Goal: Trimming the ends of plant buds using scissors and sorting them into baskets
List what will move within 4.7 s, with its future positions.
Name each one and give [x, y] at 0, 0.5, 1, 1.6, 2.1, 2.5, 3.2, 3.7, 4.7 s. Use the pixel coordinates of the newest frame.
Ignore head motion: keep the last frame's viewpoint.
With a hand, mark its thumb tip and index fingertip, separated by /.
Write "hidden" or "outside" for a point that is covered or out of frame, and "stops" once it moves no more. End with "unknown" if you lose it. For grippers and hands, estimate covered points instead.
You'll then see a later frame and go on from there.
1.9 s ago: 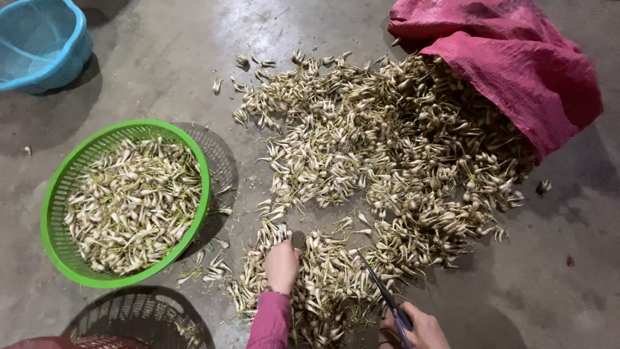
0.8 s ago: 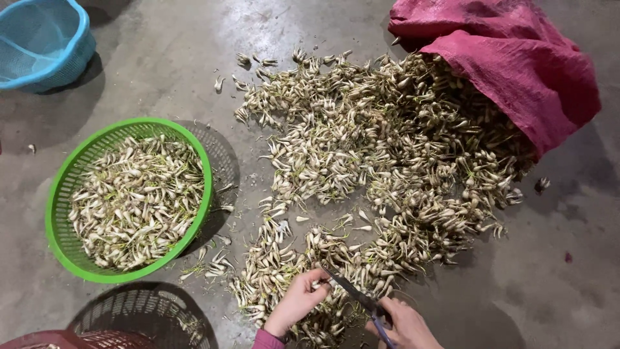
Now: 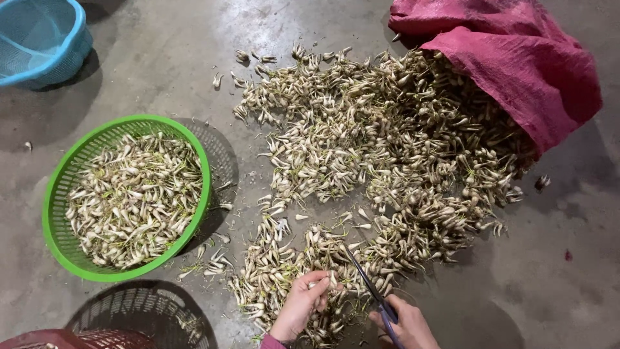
scissors with purple handles: [376, 295] [383, 292] [380, 289] [383, 288] [400, 283] [397, 284] [399, 284] [376, 297] [377, 297]
small bunch of white plant buds: [325, 282] [325, 288] [346, 303] [347, 307] hidden hidden hidden [302, 233] [311, 241]
left hand: [329, 282]/[335, 276] [332, 284]/[334, 285] [358, 302]/[352, 304] [358, 310]/[352, 308] [296, 217]/[301, 214] [307, 225]/[305, 224] [291, 208]/[278, 204] [295, 238]/[298, 231] [321, 243]/[318, 250]
right hand: [368, 309]/[382, 317] [373, 311]/[391, 314] [360, 306]/[368, 296] [362, 304]/[370, 297] [381, 302]/[389, 297] [380, 302]/[387, 300] [382, 304]/[389, 301] [374, 314]/[386, 317] [373, 316]/[388, 320]

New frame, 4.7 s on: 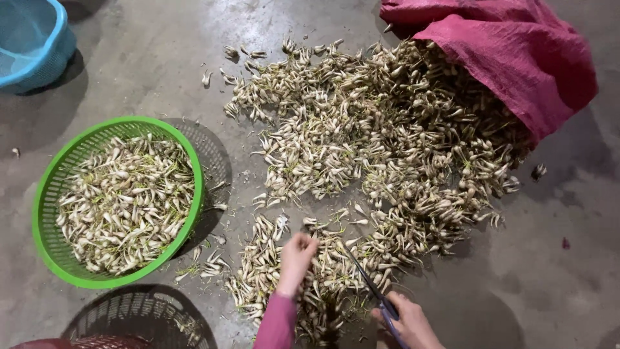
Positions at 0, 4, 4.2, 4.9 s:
scissors with purple handles: [376, 293] hidden hidden outside
left hand: [318, 240]/[315, 247] [293, 314]/[302, 286] [293, 319]/[289, 288] [248, 342]/[258, 320]

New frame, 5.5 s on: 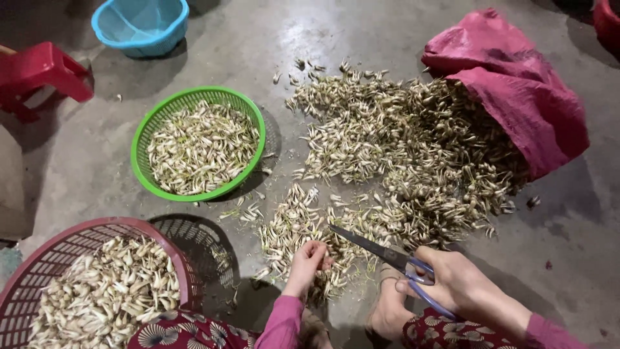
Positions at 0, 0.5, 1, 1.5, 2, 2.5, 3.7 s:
scissors with purple handles: [397, 262] [385, 276] [390, 258] [381, 258] [380, 257] [379, 261] [376, 256]
handful of white plant buds: [318, 252] [331, 272] [257, 255] [274, 252] [290, 248] [306, 245] hidden
left hand: [322, 248]/[328, 247] [339, 276]/[349, 271] [265, 247]/[261, 252] [267, 276]/[263, 273] [302, 252]/[305, 247] [298, 252]/[296, 243] [309, 268]/[307, 273]
right hand: [398, 282]/[427, 277] [387, 305]/[398, 265] [395, 286]/[419, 278] [386, 280]/[415, 275] [387, 282]/[415, 273] [382, 286]/[400, 252] [377, 279]/[408, 276]

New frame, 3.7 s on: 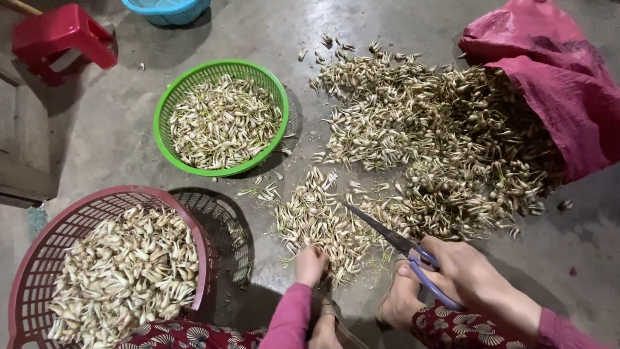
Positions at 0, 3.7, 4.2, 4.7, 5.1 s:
scissors with purple handles: [402, 244] hidden hidden [358, 246] [355, 260]
handful of white plant buds: hidden hidden hidden [305, 247] [303, 261]

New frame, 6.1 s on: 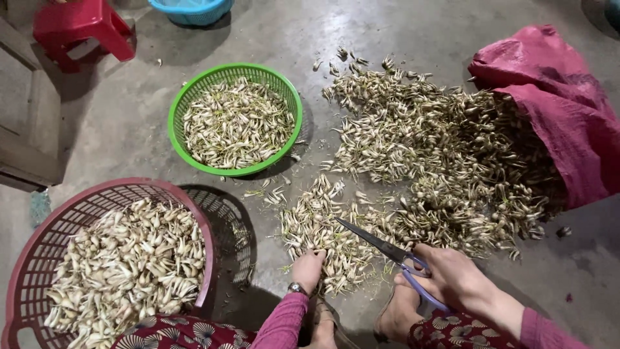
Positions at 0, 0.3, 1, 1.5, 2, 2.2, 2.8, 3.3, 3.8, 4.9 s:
scissors with purple handles: [397, 255] [397, 259] [386, 258] [388, 262] [397, 246] [375, 250] [360, 260] [354, 259] [360, 259] [362, 254]
handful of white plant buds: [312, 249] [310, 246] [330, 244] [331, 247] hidden hidden hidden hidden hidden hidden
small bunch of white plant buds: hidden hidden hidden hidden hidden hidden [302, 231] [319, 250] [298, 225] [327, 237]
left hand: [316, 267]/[318, 261] [318, 245]/[313, 242] [332, 248]/[333, 235] [335, 249]/[336, 236] [186, 241]/[157, 233] [264, 241]/[273, 235] [303, 235]/[304, 230] [322, 249]/[327, 246] [302, 223]/[300, 226] [332, 240]/[336, 231]
right hand: [395, 281]/[423, 272] [398, 284]/[423, 276] [383, 283]/[405, 271] [386, 285]/[407, 277] [396, 266]/[406, 265] [370, 268]/[373, 266] [358, 271]/[367, 275] [354, 271]/[363, 266] [357, 274]/[374, 272] [361, 266]/[372, 263]

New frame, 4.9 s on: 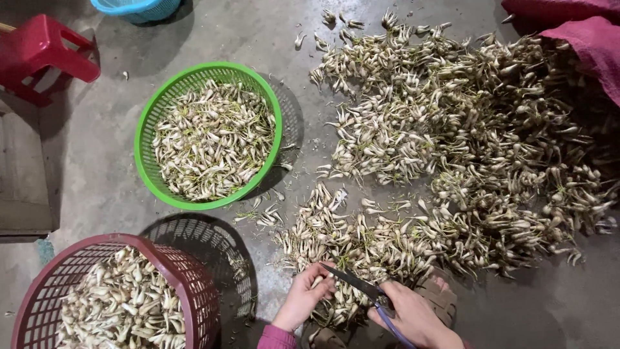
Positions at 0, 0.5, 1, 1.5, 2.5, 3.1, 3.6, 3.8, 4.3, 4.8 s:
scissors with purple handles: [371, 292] [377, 287] [376, 290] [371, 293] [374, 286] [383, 281] [384, 281] [383, 285] [378, 284] [393, 280]
small bunch of white plant buds: [325, 278] [305, 263] [304, 255] [326, 276] [328, 267] hidden hidden hidden hidden hidden
white plant bud: hidden hidden hidden hidden hidden hidden hidden [305, 233] [338, 266] hidden
left hand: [331, 281]/[335, 268] [306, 262]/[304, 266] [311, 259]/[311, 252] [337, 282]/[336, 273] [334, 271]/[339, 265] [191, 293]/[172, 285] [309, 225]/[306, 223] [314, 232]/[312, 231] [343, 272]/[345, 276] [326, 218]/[326, 215]
right hand: [369, 309]/[384, 301] [372, 307]/[393, 306] [371, 308]/[389, 303] [369, 313]/[392, 307] [372, 306]/[389, 298] [376, 302]/[396, 300] [380, 303]/[403, 299] [378, 303]/[402, 300] [375, 305]/[392, 300] [384, 294]/[401, 297]

